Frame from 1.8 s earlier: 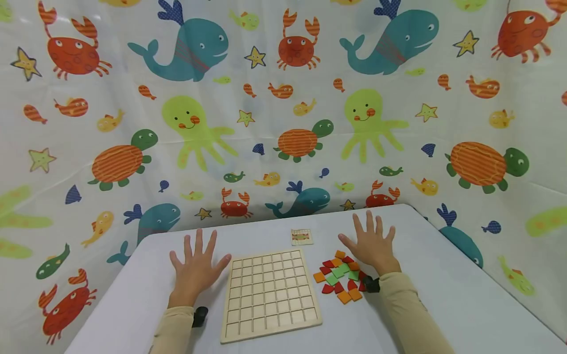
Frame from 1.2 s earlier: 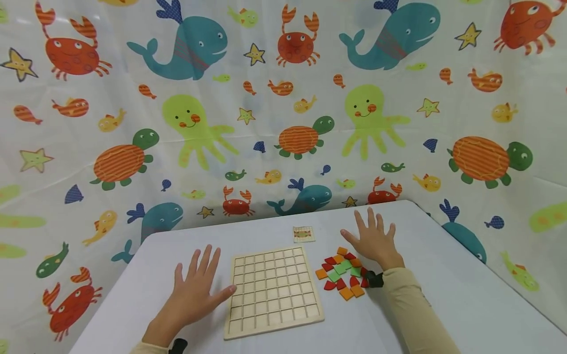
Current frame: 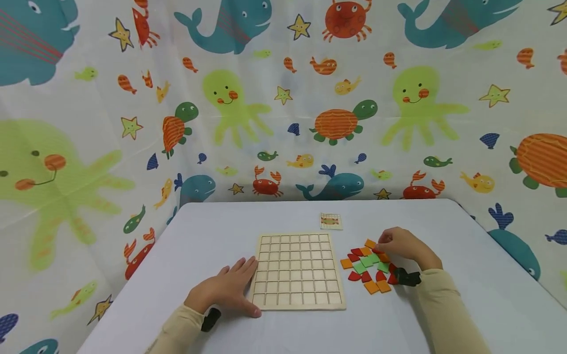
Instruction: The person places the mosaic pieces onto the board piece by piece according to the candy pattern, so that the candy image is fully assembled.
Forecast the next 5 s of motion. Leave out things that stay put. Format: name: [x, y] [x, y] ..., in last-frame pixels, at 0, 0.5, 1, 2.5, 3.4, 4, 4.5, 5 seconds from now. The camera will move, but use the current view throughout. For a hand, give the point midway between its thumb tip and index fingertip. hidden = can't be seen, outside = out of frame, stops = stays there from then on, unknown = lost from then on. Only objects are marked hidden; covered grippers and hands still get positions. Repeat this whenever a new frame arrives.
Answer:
red quarter-circle tile: [377, 251] [377, 251] hidden [330, 237] [268, 246] [263, 256] stops

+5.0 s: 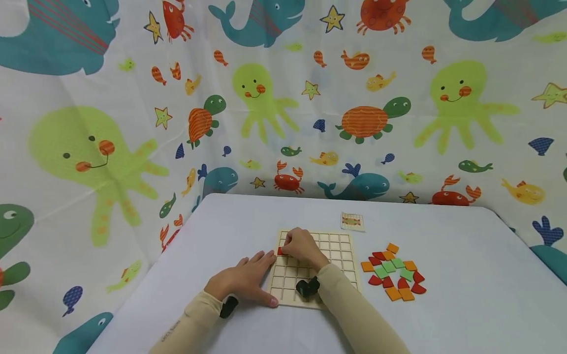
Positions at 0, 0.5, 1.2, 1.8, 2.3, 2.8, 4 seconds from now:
orange square tile: [392, 248] [392, 248] [392, 248] [392, 248] [392, 248] [392, 248] [385, 239]

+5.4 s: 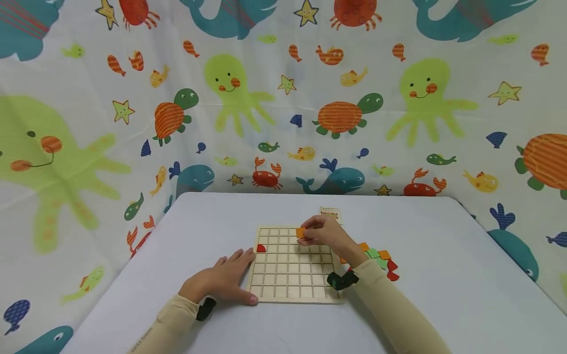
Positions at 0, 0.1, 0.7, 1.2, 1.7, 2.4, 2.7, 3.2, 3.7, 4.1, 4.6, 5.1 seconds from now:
orange square tile: [301, 233] [296, 234] [273, 246] [265, 254] [262, 258] stops
right hand: [300, 231] [292, 234] [270, 244] [262, 254] [260, 257] [259, 257] [259, 257] [259, 256] [274, 237] [309, 235] [344, 234] [352, 248]

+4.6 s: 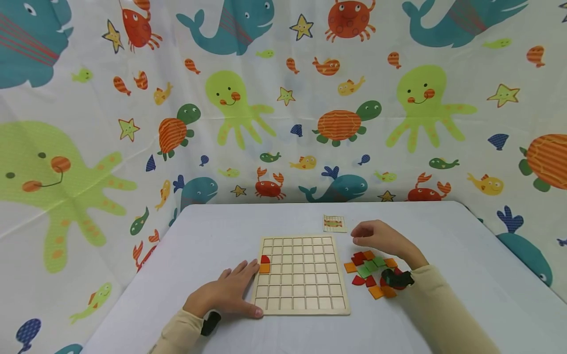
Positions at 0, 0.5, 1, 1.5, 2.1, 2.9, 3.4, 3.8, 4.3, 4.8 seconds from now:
red quarter-circle tile: [360, 256] [360, 256] [360, 256] [359, 255] [351, 240] [329, 240] [305, 242] [281, 246] [261, 255] [261, 263]
right hand: [347, 241] [355, 255] [355, 258] [355, 258] [345, 243] [325, 240] [301, 240] [278, 243] [260, 252] [258, 261]

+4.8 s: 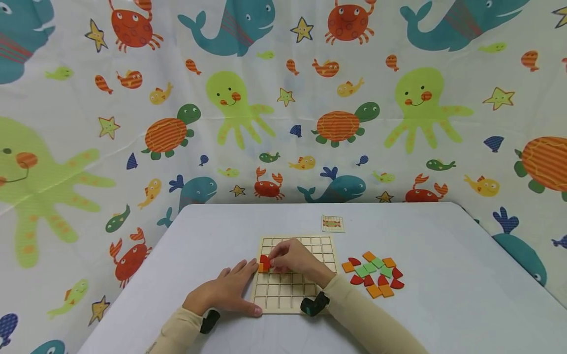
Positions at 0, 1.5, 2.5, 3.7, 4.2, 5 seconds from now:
red quarter-circle tile: [267, 264] [261, 277] stops
red quarter-circle tile: [353, 262] [353, 262] [353, 262] [353, 262] [353, 262] [346, 244]
right hand: [264, 262] [258, 277] [278, 253] [345, 250] [348, 264] [340, 248]

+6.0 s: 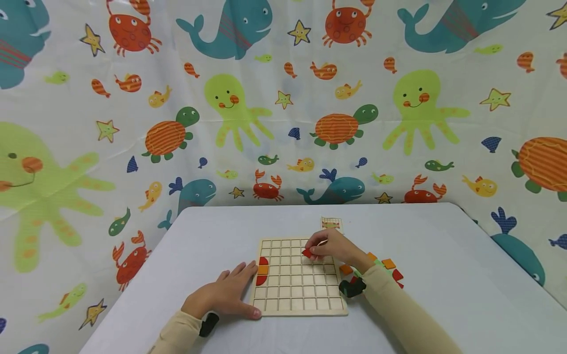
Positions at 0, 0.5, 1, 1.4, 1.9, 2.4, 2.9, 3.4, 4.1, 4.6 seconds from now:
red quarter-circle tile: [307, 253] [288, 255] [276, 255] [275, 260] stops
right hand: [303, 251] [283, 251] [271, 251] [269, 257] [269, 259] [269, 259] [282, 252] [308, 244] [346, 253] [367, 263]

